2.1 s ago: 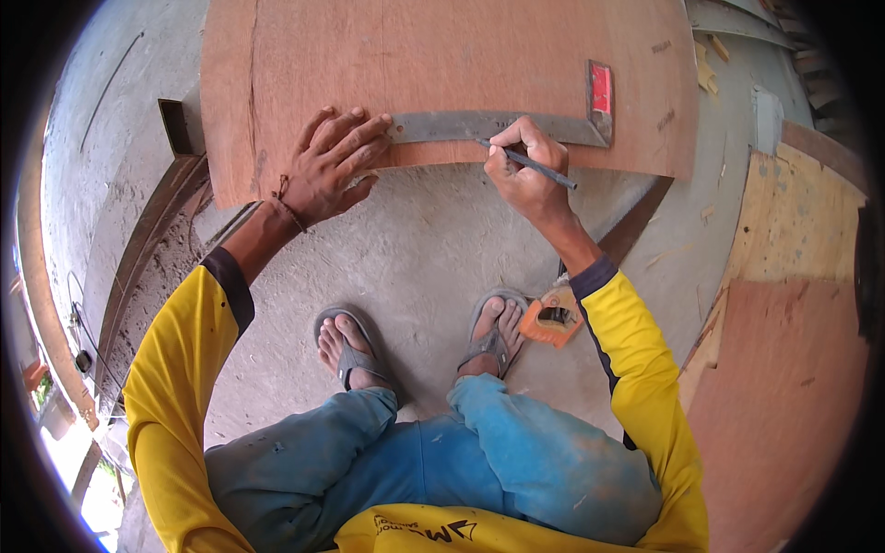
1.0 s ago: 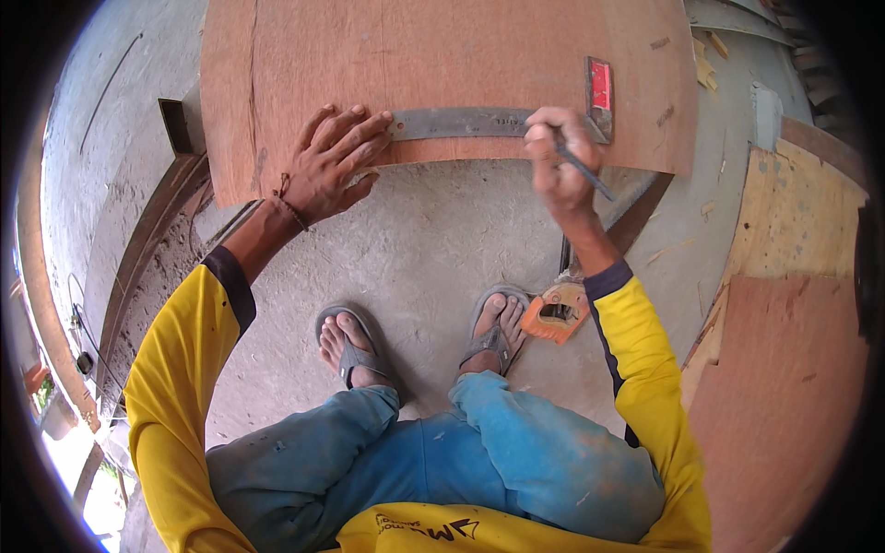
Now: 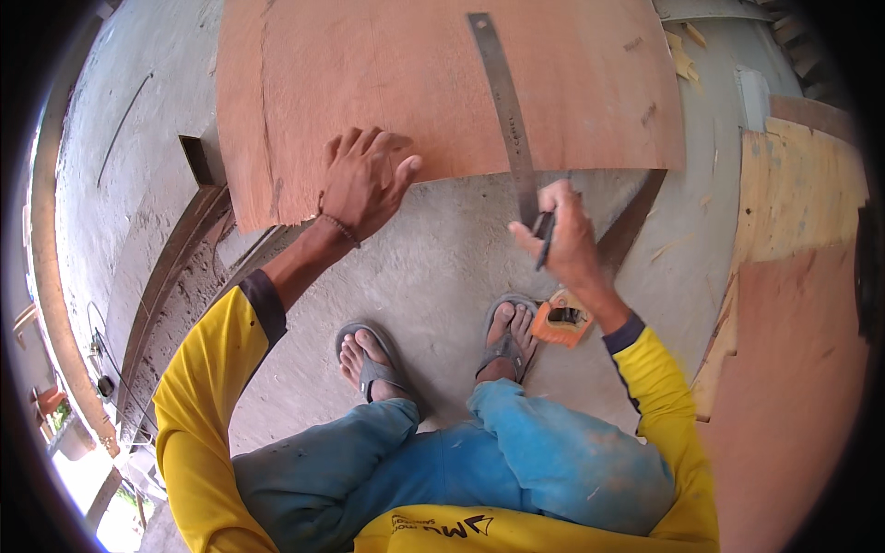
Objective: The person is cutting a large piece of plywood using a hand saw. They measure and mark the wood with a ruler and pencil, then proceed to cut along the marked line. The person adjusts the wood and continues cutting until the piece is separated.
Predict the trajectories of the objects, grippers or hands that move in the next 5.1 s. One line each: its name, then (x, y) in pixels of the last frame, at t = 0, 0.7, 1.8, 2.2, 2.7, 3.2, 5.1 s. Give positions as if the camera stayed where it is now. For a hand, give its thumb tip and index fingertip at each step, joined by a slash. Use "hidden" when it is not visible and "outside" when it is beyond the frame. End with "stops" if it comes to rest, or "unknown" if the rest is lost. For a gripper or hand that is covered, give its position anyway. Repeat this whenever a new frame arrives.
metal try square with red handle: (513, 127) (444, 140) (445, 126) (444, 126) (448, 123) (444, 123) (451, 122)
dark pencil: (549, 232) (539, 252) (536, 218) (535, 218) (539, 215) (574, 166) (515, 187)
left hand: (419, 161)/(403, 138) (432, 104)/(431, 123) (438, 101)/(410, 108) (440, 101)/(411, 108) stops
right hand: (520, 225)/(549, 203) (510, 221)/(534, 226) (509, 187)/(531, 201) (508, 187)/(530, 202) (516, 187)/(533, 199) (559, 137)/(558, 129) (501, 169)/(497, 168)

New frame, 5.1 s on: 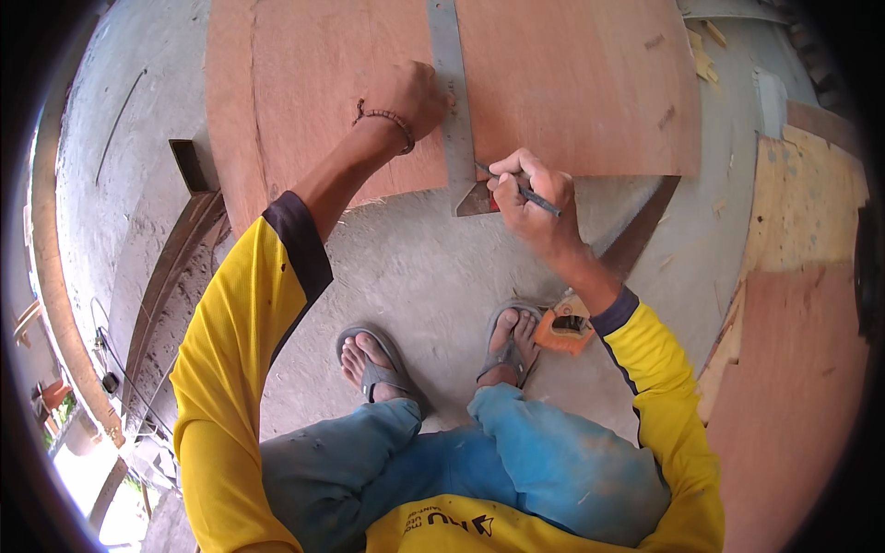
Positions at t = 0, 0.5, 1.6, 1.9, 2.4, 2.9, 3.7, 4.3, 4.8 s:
metal try square with red handle: (456, 116) (454, 111) (601, 147) (575, 154) (573, 158) (567, 160) (569, 160) (571, 158) (564, 146)
dark pencil: (523, 191) (528, 175) (707, 142) (673, 123) (668, 129) (665, 124) (651, 155) (666, 156) (652, 133)
left hand: (444, 97)/(420, 98) (445, 92)/(420, 95) (435, 125)/(435, 110) (449, 193)/(456, 159) (439, 180)/(480, 169) (434, 182)/(475, 166) (438, 176)/(476, 166) (468, 181)/(471, 158) (461, 178)/(463, 149)
right hand: (508, 171)/(504, 170) (506, 160)/(507, 171) (693, 118)/(697, 126) (658, 102)/(664, 110) (657, 108)/(666, 116) (635, 107)/(659, 118) (644, 133)/(642, 113) (645, 144)/(659, 133) (635, 122)/(653, 119)

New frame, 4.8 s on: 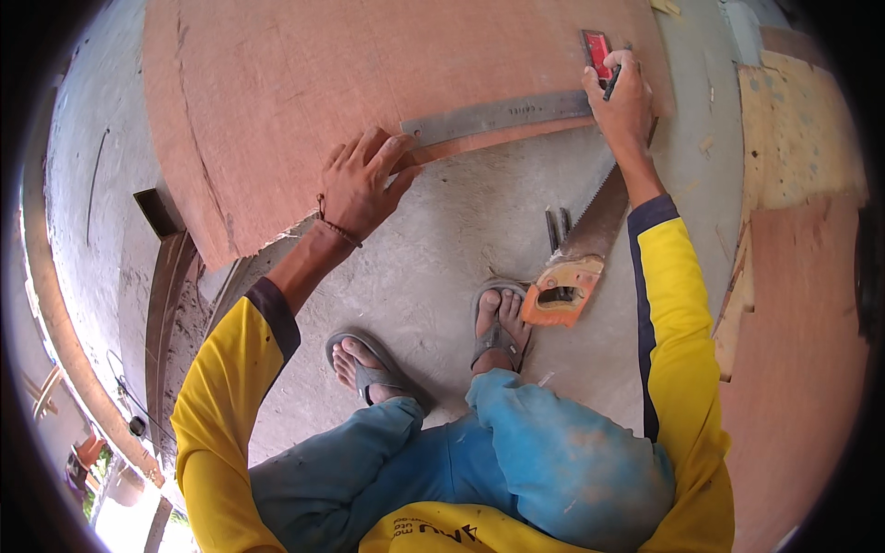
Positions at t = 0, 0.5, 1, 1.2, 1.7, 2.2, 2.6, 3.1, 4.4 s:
dark pencil: (613, 79) (618, 80) (621, 80) (628, 97) (583, 125) (624, 74) (619, 60) (562, 149) (556, 140)
right hand: (591, 71)/(610, 63) (594, 71)/(613, 62) (596, 70)/(615, 62) (600, 83)/(614, 66) (577, 112)/(570, 95) (594, 62)/(619, 62) (585, 49)/(610, 49) (551, 135)/(545, 125) (527, 132)/(531, 129)

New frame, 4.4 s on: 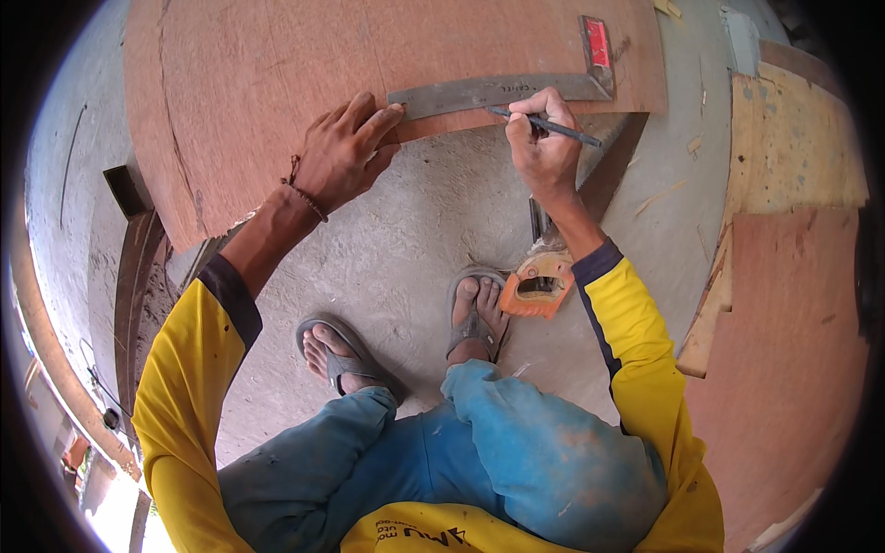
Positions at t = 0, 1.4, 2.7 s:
metal try square with red handle: (501, 90) (438, 73) (452, 74)
dark pencil: (546, 126) (534, 170) (549, 181)
left hand: (387, 143)/(398, 109) (429, 91)/(436, 45) (437, 89)/(444, 34)
right hand: (516, 116)/(520, 113) (520, 138)/(542, 155) (516, 148)/(540, 157)

